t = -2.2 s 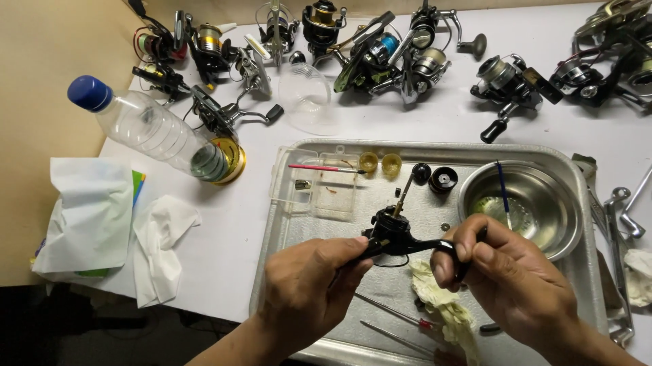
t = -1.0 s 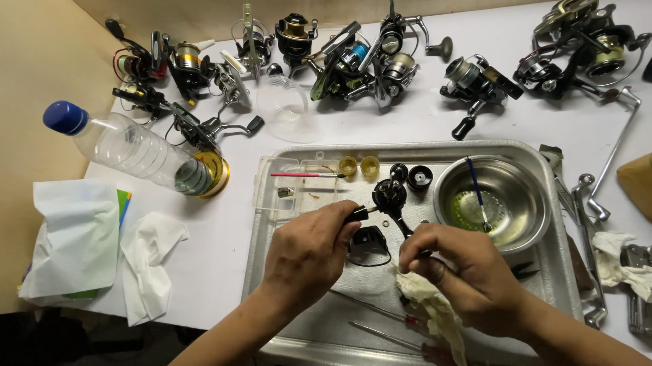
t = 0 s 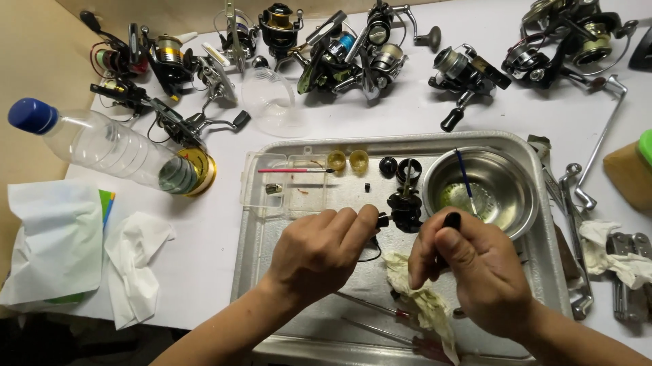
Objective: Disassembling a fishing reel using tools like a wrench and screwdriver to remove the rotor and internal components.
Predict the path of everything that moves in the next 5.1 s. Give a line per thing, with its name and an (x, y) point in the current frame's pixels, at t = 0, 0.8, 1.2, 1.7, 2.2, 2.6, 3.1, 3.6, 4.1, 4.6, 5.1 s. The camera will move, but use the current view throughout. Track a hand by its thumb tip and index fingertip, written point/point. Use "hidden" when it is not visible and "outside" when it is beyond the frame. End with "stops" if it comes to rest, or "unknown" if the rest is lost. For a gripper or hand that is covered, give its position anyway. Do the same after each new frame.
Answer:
black fishing reel body: (405, 208) (406, 192) (415, 191) (402, 204) (432, 182) (406, 197) (431, 180) (426, 194) (443, 186) (414, 204) (432, 183)
black reel crank handle: (381, 221) (363, 206) (372, 203) (366, 217) (379, 208) (359, 210) (380, 210) (379, 243) (389, 208) (367, 211) (383, 220)
left hand: (369, 222)/(368, 213) (380, 221)/(381, 192) (390, 251)/(374, 236) (387, 222)/(365, 217) (371, 233)/(361, 231) (360, 194)/(351, 182) (382, 240)/(369, 204) (388, 217)/(388, 215) (393, 225)/(383, 195) (361, 194)/(350, 181) (386, 246)/(365, 234)
right hand: (441, 235)/(422, 259) (413, 270)/(399, 273) (444, 239)/(433, 259) (429, 261)/(426, 283) (489, 222)/(470, 239) (455, 246)/(443, 267) (472, 236)/(453, 255) (446, 276)/(430, 287) (472, 261)/(448, 276) (454, 276)/(442, 296) (473, 244)/(458, 265)

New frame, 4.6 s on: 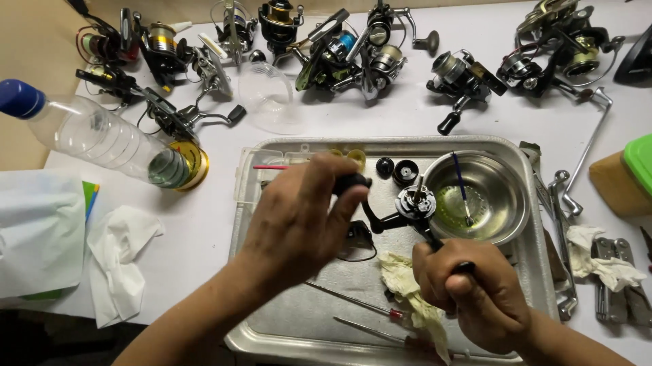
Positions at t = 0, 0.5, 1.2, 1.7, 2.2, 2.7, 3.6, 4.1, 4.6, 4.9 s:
black fishing reel body: (416, 206) (434, 186) (425, 195) (432, 198) (411, 222) (419, 221) (433, 191) (428, 199) (435, 190) (433, 195)
black reel crank handle: (368, 211) (385, 222) (389, 220) (396, 235) (360, 229) (410, 273) (400, 241) (383, 226) (399, 234) (401, 239)
left hand: (362, 195)/(351, 181) (388, 248)/(367, 235) (413, 263)/(388, 260) (427, 285)/(391, 300) (350, 205)/(338, 204) (391, 239)/(397, 217) (403, 285)/(388, 269) (366, 222)/(357, 224) (415, 282)/(388, 281) (429, 286)/(393, 291)
right hand: (456, 278)/(441, 298) (476, 247)/(458, 268) (470, 243)/(458, 269) (470, 262)/(457, 286) (462, 301)/(454, 322) (536, 219)/(527, 252) (520, 225)/(507, 255) (510, 241)/(496, 268) (500, 216)/(491, 249) (493, 232)/(485, 262)

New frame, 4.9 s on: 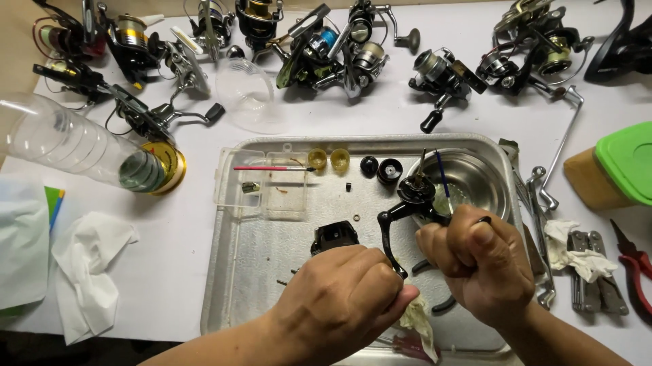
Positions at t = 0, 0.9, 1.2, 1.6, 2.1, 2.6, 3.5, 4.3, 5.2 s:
black fishing reel body: (418, 194) (416, 199) (399, 224) (418, 199) (417, 200) (421, 196) (409, 206) (387, 216) (286, 160)
black reel crank handle: (386, 240) (387, 244) (366, 246) (390, 237) (361, 209) (390, 214) (277, 251) (264, 241) (264, 241)
left hand: (415, 288)/(379, 294) (418, 289)/(379, 303) (380, 242)/(357, 249) (410, 276)/(385, 274) (349, 190)/(335, 190) (401, 231)/(390, 208) (283, 240)/(277, 235) (358, 227)/(374, 211) (264, 167)/(270, 156)
right hand: (478, 231)/(470, 261) (481, 234)/(472, 266) (442, 301)/(439, 317) (480, 232)/(470, 262) (476, 252)/(468, 281) (482, 232)/(473, 260) (505, 183)/(501, 226) (483, 182)/(465, 216) (402, 194)/(402, 175)

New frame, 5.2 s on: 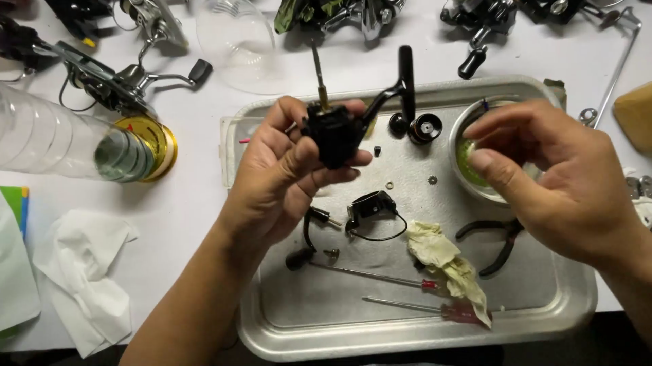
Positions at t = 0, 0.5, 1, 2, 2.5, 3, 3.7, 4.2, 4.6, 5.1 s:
black fishing reel body: (335, 133) (322, 132) (320, 141) (333, 152) (348, 165) (356, 172) (366, 173) (367, 163) (361, 156) (356, 153)
long red-handled screwdriver: (401, 280) (401, 280) (401, 280) (426, 293) (547, 246) (535, 230) (519, 225) (505, 196) (501, 182) (496, 177)
crumpled yellowish rag: (448, 263) (448, 263) (440, 236) (502, 275) stops
left hand: (313, 147)/(308, 129) (294, 135)/(304, 123) (294, 142)/(302, 129) (309, 165)/(319, 128) (330, 175)/(338, 142) (340, 186)/(342, 153) (355, 193)/(347, 159) (361, 183)/(350, 155) (354, 171)/(343, 149) (351, 169)/(336, 149)
right hand: (474, 161)/(470, 137) (432, 295)/(429, 287) (461, 258)/(449, 245) (460, 304)/(460, 283) (611, 271)/(604, 249) (600, 256)/(595, 232) (566, 253)/(576, 228) (544, 216)/(555, 201) (534, 195)/(555, 183) (527, 185)/(546, 179)

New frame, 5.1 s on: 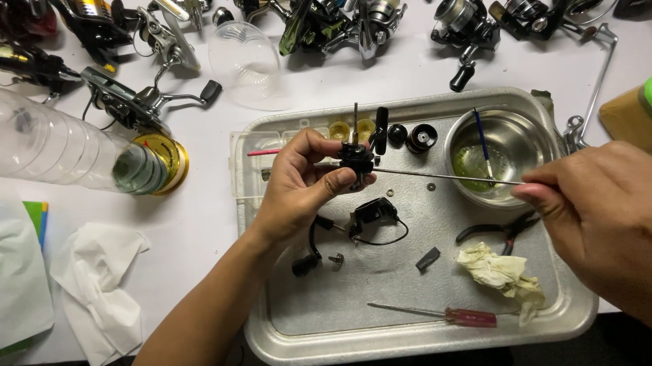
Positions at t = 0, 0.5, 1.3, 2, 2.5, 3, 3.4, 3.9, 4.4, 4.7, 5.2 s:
long red-handled screwdriver: (489, 181) (488, 180) (486, 176) (476, 176) (480, 176) (480, 177) (478, 173) (483, 175) (480, 173) (482, 172) (485, 177)
right hand: (517, 186)/(534, 180) (513, 189)/(529, 180) (500, 188)/(533, 167) (508, 181)/(531, 173) (508, 183)/(537, 180) (511, 177)/(544, 179) (509, 175)/(539, 178) (500, 183)/(520, 166) (506, 179)/(514, 171) (502, 182)/(524, 165) (504, 188)/(514, 175)

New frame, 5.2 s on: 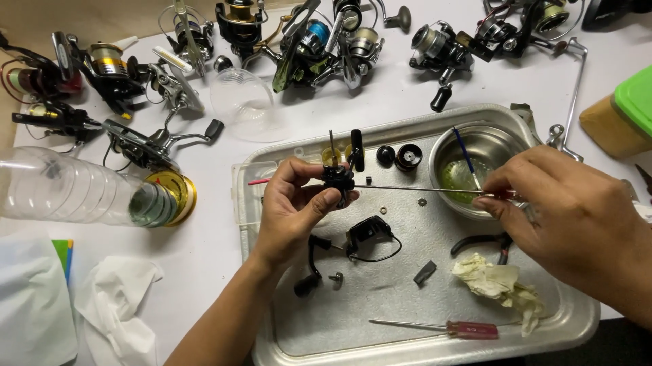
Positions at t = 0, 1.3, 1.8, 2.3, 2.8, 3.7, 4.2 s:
long red-handled screwdriver: (464, 191) (409, 302) stops
tiny metal screw: hidden hidden (353, 192) (356, 193) (367, 189) hidden hidden
left hand: (335, 194)/(321, 179) (324, 185)/(316, 176) (325, 190)/(316, 181) (332, 196)/(319, 182) (327, 188)/(316, 181) (330, 193)/(317, 182) (332, 196)/(318, 185)
right hand: (480, 201)/(488, 188) (407, 281)/(416, 268) (357, 196)/(360, 187) (361, 192)/(361, 187) (375, 189)/(375, 187) (344, 209)/(349, 173) (348, 210)/(354, 174)

